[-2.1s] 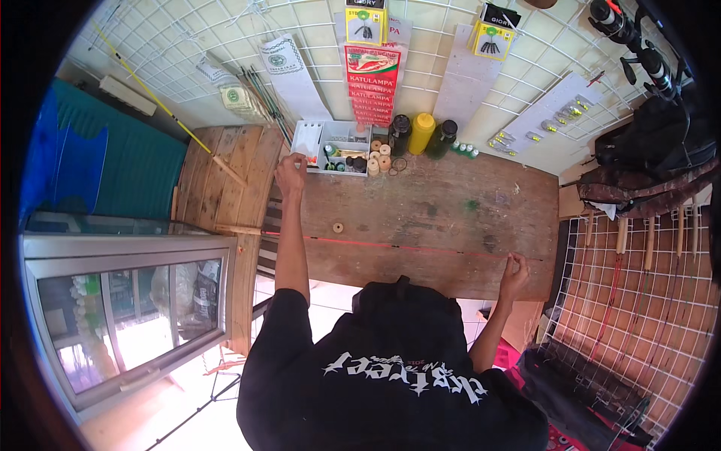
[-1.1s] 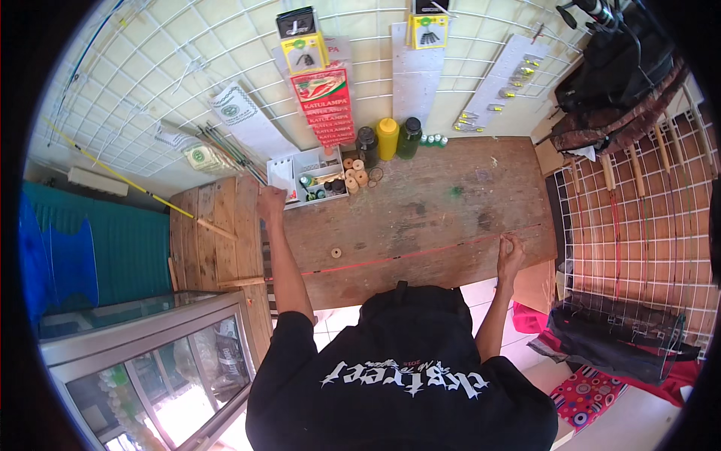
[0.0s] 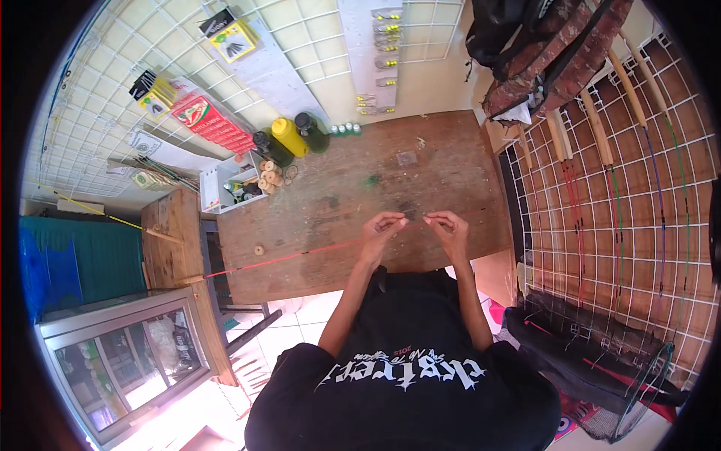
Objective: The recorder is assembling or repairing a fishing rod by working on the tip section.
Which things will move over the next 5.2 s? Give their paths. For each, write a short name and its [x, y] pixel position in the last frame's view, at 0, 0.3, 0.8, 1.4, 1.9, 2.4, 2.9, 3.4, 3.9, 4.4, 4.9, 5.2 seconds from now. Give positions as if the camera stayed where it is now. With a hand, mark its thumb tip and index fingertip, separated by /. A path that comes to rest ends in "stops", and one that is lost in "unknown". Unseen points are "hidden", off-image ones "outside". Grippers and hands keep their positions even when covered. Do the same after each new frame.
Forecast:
small orange bead: [406, 220] [423, 215] [422, 219] [422, 222] [424, 222] [424, 222] [425, 221] [425, 222] [428, 222] [434, 220] [443, 213] [459, 209]
left hand: [403, 222]/[401, 216] [420, 218]/[417, 213] [420, 219]/[417, 214] [421, 223]/[418, 217] [422, 223]/[419, 218] [423, 223]/[420, 218] [422, 222]/[420, 218] [423, 223]/[420, 218] [425, 221]/[425, 219] [433, 217]/[432, 218] [442, 208]/[437, 207] [431, 181]/[426, 182]
right hand: [431, 219]/[431, 216] [438, 217]/[437, 213] [432, 221]/[433, 216] [432, 223]/[432, 219] [432, 224]/[433, 220] [433, 223]/[434, 220] [433, 224]/[434, 220] [433, 224]/[435, 220] [435, 224]/[435, 219] [436, 225]/[441, 218] [444, 218]/[450, 208] [459, 213]/[464, 202]

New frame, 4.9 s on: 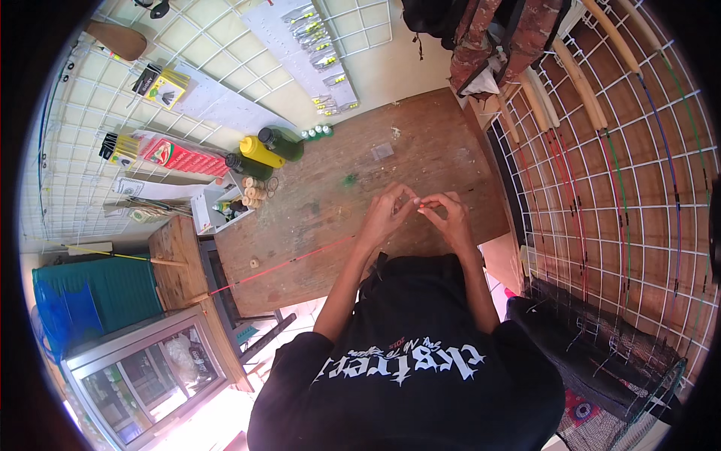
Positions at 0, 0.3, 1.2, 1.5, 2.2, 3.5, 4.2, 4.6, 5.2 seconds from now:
small orange bead: [420, 206] [440, 199] [442, 198] [440, 200] [443, 199] [447, 195] [457, 195] stops
left hand: [416, 202]/[411, 202] [398, 176]/[395, 177] [371, 164]/[376, 165] [439, 184]/[435, 183] [445, 185]/[443, 188] [446, 190]/[442, 199] [441, 173]/[435, 181] [428, 161]/[426, 168] [415, 151]/[415, 159]
right hand: [423, 212]/[427, 200] [441, 202]/[444, 190] [447, 201]/[447, 197] [446, 203]/[446, 198] [447, 202]/[446, 199] [451, 198]/[452, 191] [459, 195]/[460, 193] stops

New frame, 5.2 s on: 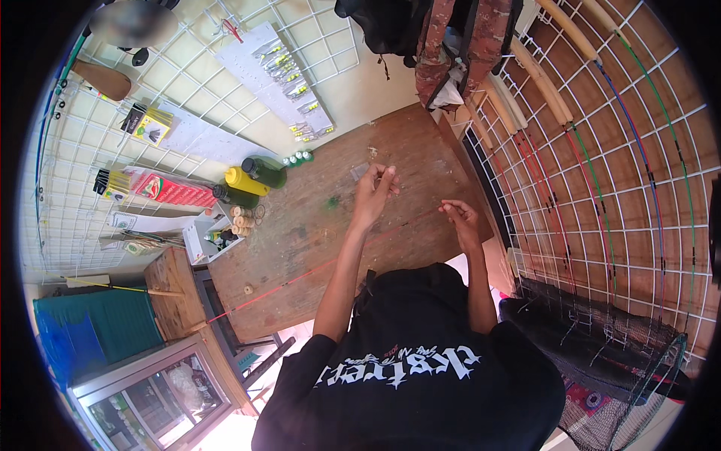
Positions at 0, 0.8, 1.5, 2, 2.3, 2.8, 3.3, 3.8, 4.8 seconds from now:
small orange bead: [442, 206] [439, 197] [440, 196] [439, 196] [438, 198] [422, 212] [426, 212] [465, 199] [471, 199]
left hand: [391, 168]/[393, 176] [385, 166]/[388, 173] [381, 172]/[383, 179] [377, 172]/[379, 181] [381, 176]/[383, 183] [425, 201]/[418, 209] [428, 195]/[423, 203] [403, 217]/[397, 210] [368, 227]/[365, 227]
right hand: [444, 208]/[444, 204] [453, 207]/[453, 206] [463, 204]/[463, 203] [464, 203]/[463, 201] [462, 205]/[464, 201] [430, 212]/[428, 207] [431, 210]/[429, 200] [478, 188]/[477, 181] [489, 178]/[490, 178]

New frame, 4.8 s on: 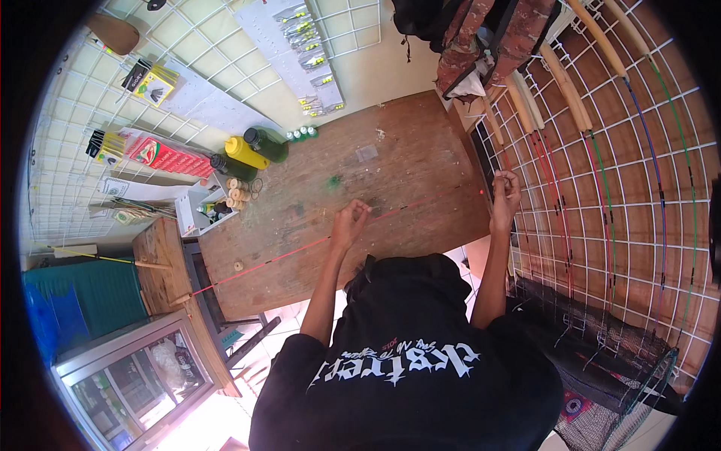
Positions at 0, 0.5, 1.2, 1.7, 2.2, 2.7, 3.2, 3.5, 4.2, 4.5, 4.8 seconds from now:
small orange bead: [481, 192] [468, 193] [449, 193] [436, 193] stops
left hand: [368, 210]/[365, 211] [325, 215]/[323, 217] [295, 221]/[293, 221] [393, 215]/[393, 206] [398, 220]/[400, 207] [398, 219]/[399, 212] [397, 217]/[395, 215] [387, 214]/[384, 212] [374, 215]/[372, 215] stops
right hand: [496, 174]/[497, 174] [488, 177]/[489, 178] [456, 189]/[458, 188] [415, 204]/[417, 203] [409, 215]/[408, 214] [409, 217]/[408, 216] [411, 216]/[413, 213] [411, 219]/[409, 215] [412, 217]/[411, 213] [409, 216]/[409, 212] [406, 217]/[406, 211]

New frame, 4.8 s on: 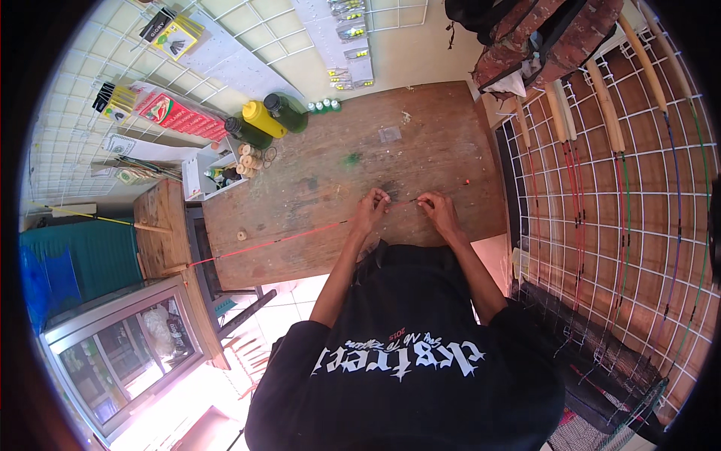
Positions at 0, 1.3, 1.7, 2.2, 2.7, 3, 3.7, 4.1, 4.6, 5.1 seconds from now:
small orange bead: [466, 182] [466, 182] [466, 182] [466, 182] [471, 188] [473, 191] [463, 196] stops
left hand: [386, 197]/[385, 196] [389, 198]/[386, 198] [391, 198]/[388, 197] [401, 210]/[400, 199] [408, 215]/[407, 209] [407, 215]/[406, 212] [406, 210]/[404, 209] stops
right hand: [421, 205]/[422, 198] [423, 206]/[423, 195] [422, 207]/[423, 200] [420, 209]/[421, 203] [429, 193]/[434, 187] [472, 166]/[481, 161] [428, 209]/[430, 200] [424, 214]/[424, 205] stops

